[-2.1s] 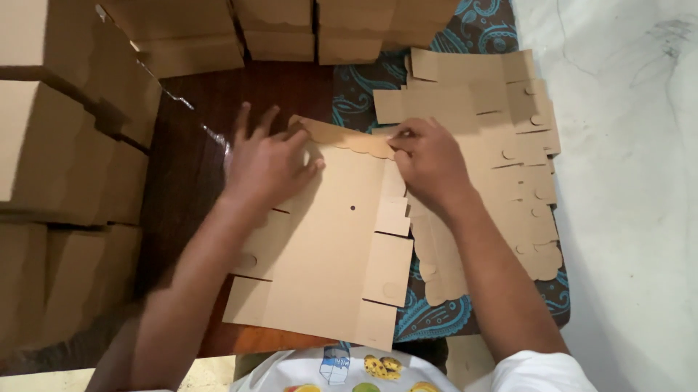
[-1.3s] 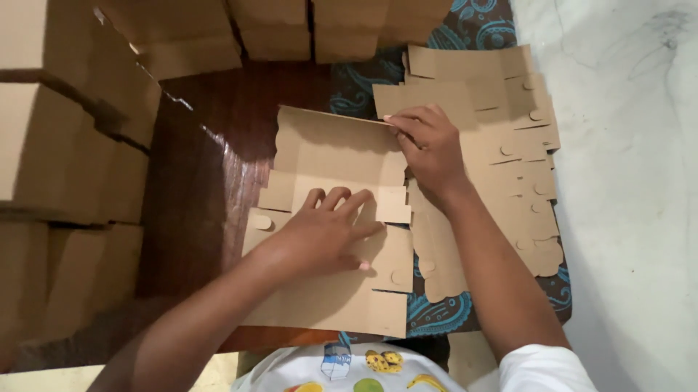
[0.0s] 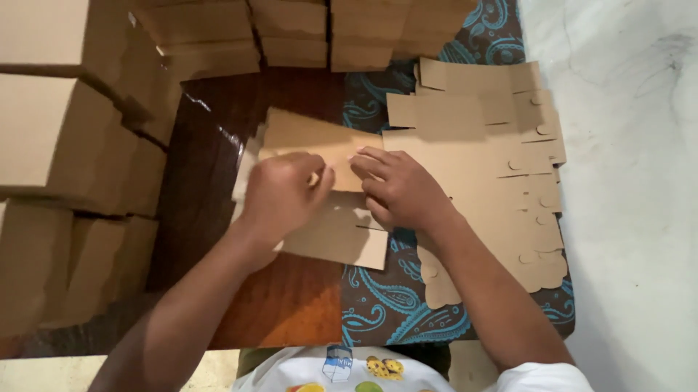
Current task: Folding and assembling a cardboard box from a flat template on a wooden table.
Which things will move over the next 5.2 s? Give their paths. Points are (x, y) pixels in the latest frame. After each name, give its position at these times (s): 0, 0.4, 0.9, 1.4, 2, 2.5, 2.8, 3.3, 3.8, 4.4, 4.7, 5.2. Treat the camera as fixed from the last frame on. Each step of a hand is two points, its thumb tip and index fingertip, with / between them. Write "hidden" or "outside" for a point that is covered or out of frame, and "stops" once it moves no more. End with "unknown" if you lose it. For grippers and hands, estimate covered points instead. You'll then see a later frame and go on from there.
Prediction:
brown die-cut cardboard box template: (318, 187) (326, 218) (332, 229) (331, 230) (334, 230) (313, 209) (313, 185) (310, 160) (309, 171) (319, 207) (324, 214) (324, 215)
left hand: (327, 172)/(321, 180) (319, 201)/(322, 166) (325, 226)/(325, 168) (323, 212)/(311, 175) (331, 264)/(357, 185) (310, 141)/(309, 141) (362, 195)/(342, 210) (339, 200)/(329, 192) (282, 269)/(308, 281) (322, 201)/(332, 173) (325, 210)/(337, 173) (337, 214)/(333, 165)
right hand: (365, 194)/(370, 191) (376, 208)/(379, 211) (343, 187)/(334, 165) (361, 180)/(354, 172) (375, 170)/(373, 161) (364, 190)/(363, 128) (383, 148)/(375, 145) (372, 165)/(361, 150) (367, 196)/(341, 193) (387, 195)/(361, 191) (360, 181)/(343, 164) (359, 178)/(350, 166)

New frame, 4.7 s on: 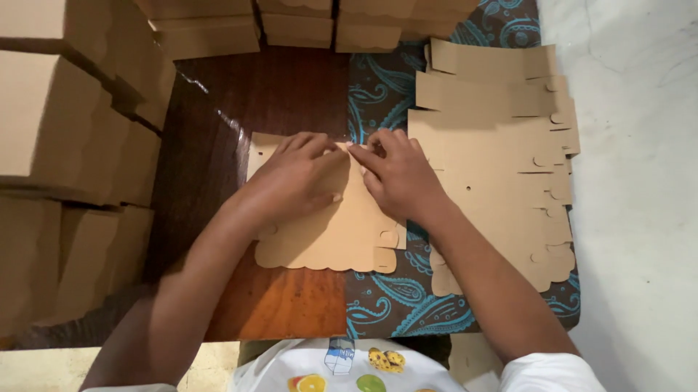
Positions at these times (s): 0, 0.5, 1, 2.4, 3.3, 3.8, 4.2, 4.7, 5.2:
brown die-cut cardboard box template: (329, 204) (329, 204) (336, 208) (344, 152) (340, 143) (338, 171) (331, 185) (344, 223) (337, 231)
left hand: (331, 200)/(344, 161) (343, 204)/(339, 152) (305, 175)/(299, 145) (262, 97)/(255, 121) (293, 188)/(293, 164) (231, 125)/(246, 137) (336, 173)/(338, 138) (326, 196)/(334, 170) (335, 186)/(335, 151)
right hand: (367, 170)/(350, 152) (366, 166)/(358, 154) (380, 170)/(372, 156) (383, 181)/(374, 176) (388, 200)/(386, 192) (361, 224)/(360, 221) (358, 244)/(349, 237) (371, 163)/(368, 140) (348, 178)/(340, 141)

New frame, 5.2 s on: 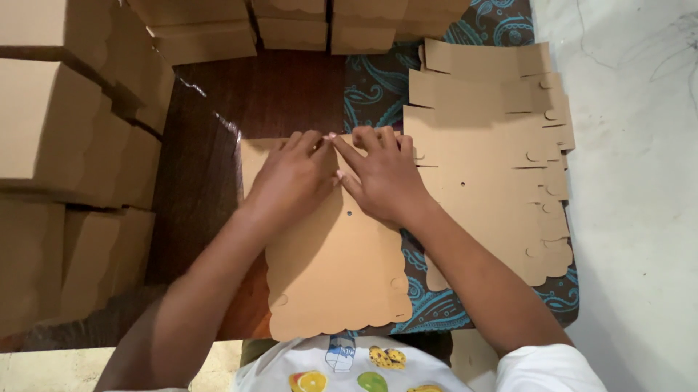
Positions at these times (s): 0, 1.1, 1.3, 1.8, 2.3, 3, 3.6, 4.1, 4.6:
brown die-cut cardboard box template: (333, 229) (340, 231) (340, 232) (340, 232) (339, 232) (339, 230) (338, 227) (306, 191) (367, 173)
left hand: (330, 185)/(329, 150) (287, 148)/(277, 138) (292, 152)/(282, 138) (314, 168)/(302, 138) (313, 168)/(302, 139) (314, 168)/(302, 138) (301, 157)/(302, 131) (162, 183)/(114, 197) (280, 189)/(286, 186)
right hand: (343, 176)/(334, 140) (361, 167)/(382, 142) (364, 164)/(382, 140) (360, 162)/(381, 139) (363, 168)/(382, 141) (367, 169)/(381, 138) (363, 158)/(380, 114) (485, 96)/(477, 80) (482, 93)/(450, 75)

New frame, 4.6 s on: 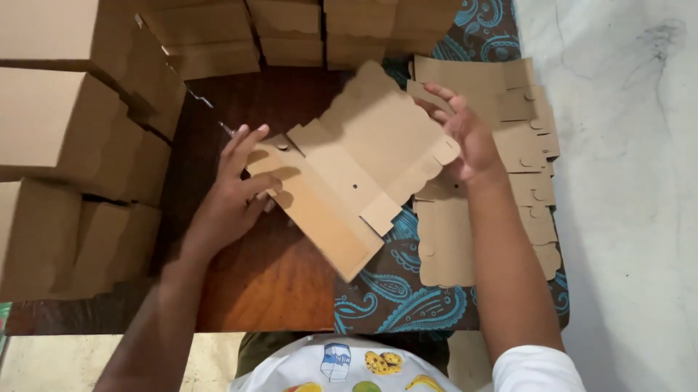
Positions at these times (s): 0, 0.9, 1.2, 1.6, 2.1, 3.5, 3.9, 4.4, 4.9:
brown die-cut cardboard box template: (351, 174) (342, 187) (331, 191) (326, 193) (323, 196) (314, 192) (333, 187) (342, 212) (338, 220)
left hand: (270, 188)/(274, 184) (330, 152)/(324, 126) (319, 160)/(321, 132) (312, 163)/(319, 136) (313, 157)/(322, 138) (270, 156)/(273, 97) (280, 173)/(269, 184) (345, 169)/(345, 128) (364, 161)/(366, 136)
right hand: (457, 101)/(430, 86) (414, 124)/(417, 100) (406, 132)/(404, 108) (403, 139)/(398, 106) (398, 128)/(395, 113) (397, 131)/(404, 91) (400, 144)/(409, 95) (385, 134)/(383, 116) (375, 151)/(365, 142)

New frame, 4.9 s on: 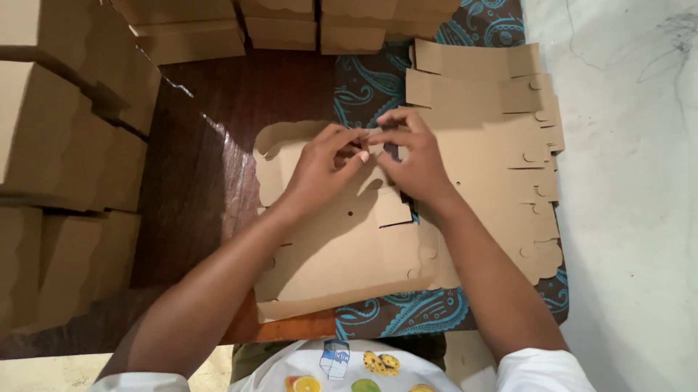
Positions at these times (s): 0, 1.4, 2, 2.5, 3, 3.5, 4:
right hand: (378, 149)/(368, 139) (373, 134)/(378, 119) (369, 137)/(375, 127) (374, 138)/(379, 120) (370, 137)/(378, 123) (367, 142)/(369, 123) (365, 143)/(359, 131)

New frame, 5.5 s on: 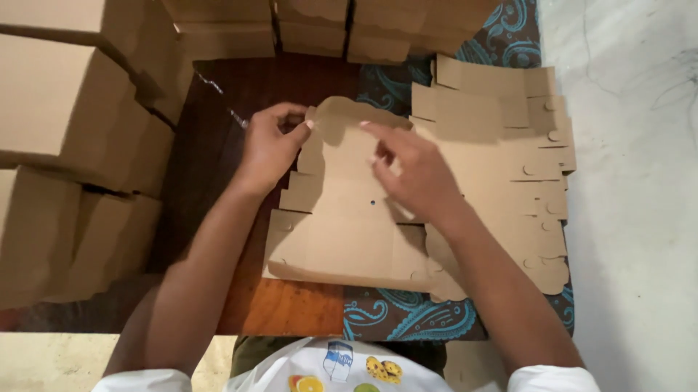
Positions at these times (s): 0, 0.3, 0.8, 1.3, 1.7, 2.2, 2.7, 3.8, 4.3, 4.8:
brown die-cut cardboard box template: (353, 204) (352, 207) (348, 216) stops
left hand: (308, 124)/(309, 109) (311, 124)/(316, 121) (319, 131)/(320, 130) (318, 136)/(322, 130) (318, 139)/(322, 135) stops
right hand: (376, 160)/(360, 131) (326, 130)/(321, 108) (332, 134)/(337, 108) (333, 134)/(337, 115) (333, 135)/(337, 116) (334, 134)/(337, 116) (336, 135)/(340, 118) (334, 138)/(340, 120) (333, 139)/(337, 117) (330, 141)/(335, 116)

